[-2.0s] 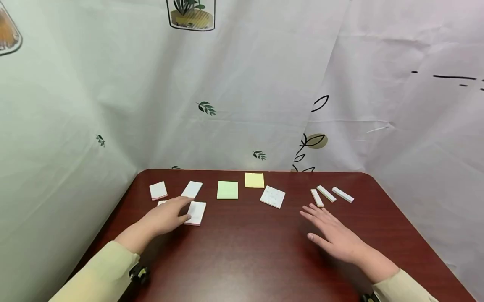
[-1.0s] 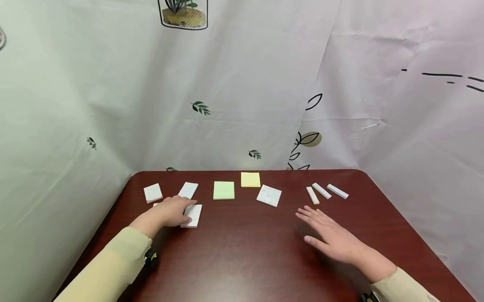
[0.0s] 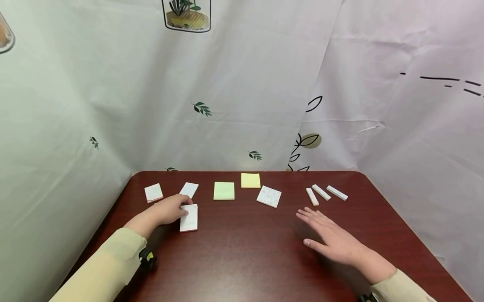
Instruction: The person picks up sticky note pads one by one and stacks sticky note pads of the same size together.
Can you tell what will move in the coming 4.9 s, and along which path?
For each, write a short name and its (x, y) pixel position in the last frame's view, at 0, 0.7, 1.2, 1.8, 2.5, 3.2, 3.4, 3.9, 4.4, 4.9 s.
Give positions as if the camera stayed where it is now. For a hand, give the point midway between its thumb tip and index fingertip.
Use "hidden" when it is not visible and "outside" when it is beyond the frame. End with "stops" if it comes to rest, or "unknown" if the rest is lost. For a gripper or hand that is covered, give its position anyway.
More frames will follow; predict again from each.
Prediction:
pink rectangular sticky note pad with white back: (189, 217) (199, 226) (211, 237) (221, 242) stops
left hand: (184, 213) (192, 218) (204, 229) (215, 235) (216, 235) (216, 236) (217, 242) (222, 252) (220, 252) (217, 252)

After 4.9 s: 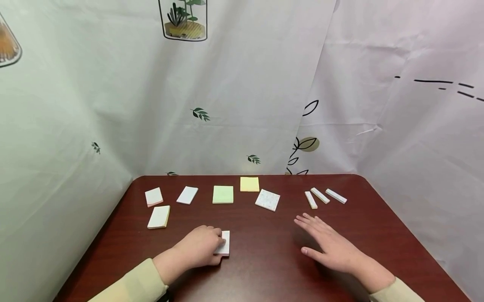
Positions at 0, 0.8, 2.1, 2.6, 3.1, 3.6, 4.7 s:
left hand: (215, 255) (215, 247) (221, 247) (220, 246) (220, 246) (219, 241) unknown
right hand: (297, 237) (296, 238) (296, 239) (295, 239) (295, 239) (294, 238) (278, 238)

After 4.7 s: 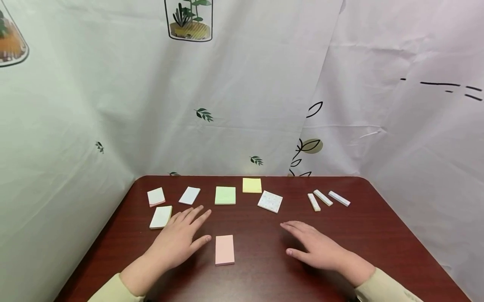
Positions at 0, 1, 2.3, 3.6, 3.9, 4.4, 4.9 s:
right hand: (281, 241) (226, 250) stops

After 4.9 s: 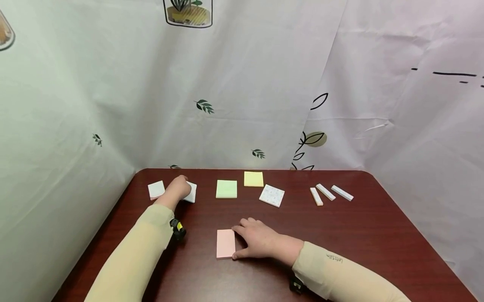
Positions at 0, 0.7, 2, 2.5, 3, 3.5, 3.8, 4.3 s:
blue rectangular sticky note pad with white back: (189, 192) (191, 211) (191, 243) (191, 243) (191, 243) (192, 243) stops
left hand: (180, 184) (187, 208) (189, 238) (189, 238) (185, 232) (188, 239) (192, 244) (192, 244)

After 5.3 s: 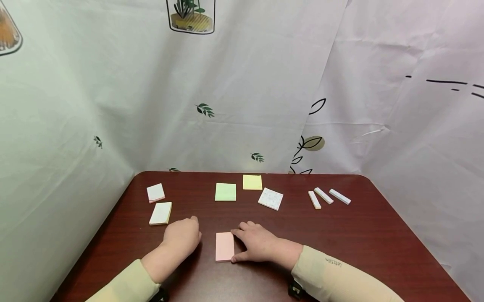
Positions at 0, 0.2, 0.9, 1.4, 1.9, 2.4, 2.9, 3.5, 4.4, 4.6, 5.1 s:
blue rectangular sticky note pad with white back: (196, 229) (196, 226) (196, 240) (196, 244) (196, 245) (196, 245) (196, 245) (195, 245) (195, 245) (196, 245) (206, 245)
left hand: (189, 235) (186, 232) (189, 236) (189, 240) (189, 241) (191, 242) (193, 247) (193, 248) (188, 240) (188, 237) (198, 238)

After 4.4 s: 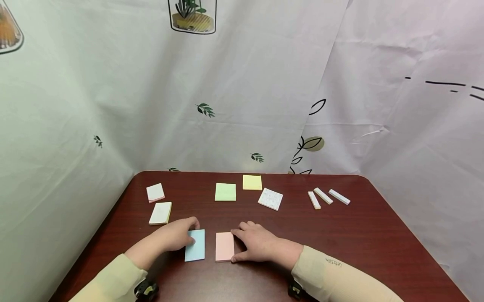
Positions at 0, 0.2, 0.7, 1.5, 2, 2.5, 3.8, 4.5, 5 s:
blue rectangular sticky note pad with white back: (195, 245) (196, 245) (206, 245) (219, 246) (220, 247) (220, 246) (223, 246) stops
left hand: (189, 240) (189, 237) (199, 238) (214, 242) (217, 244) (218, 250) (220, 250) stops

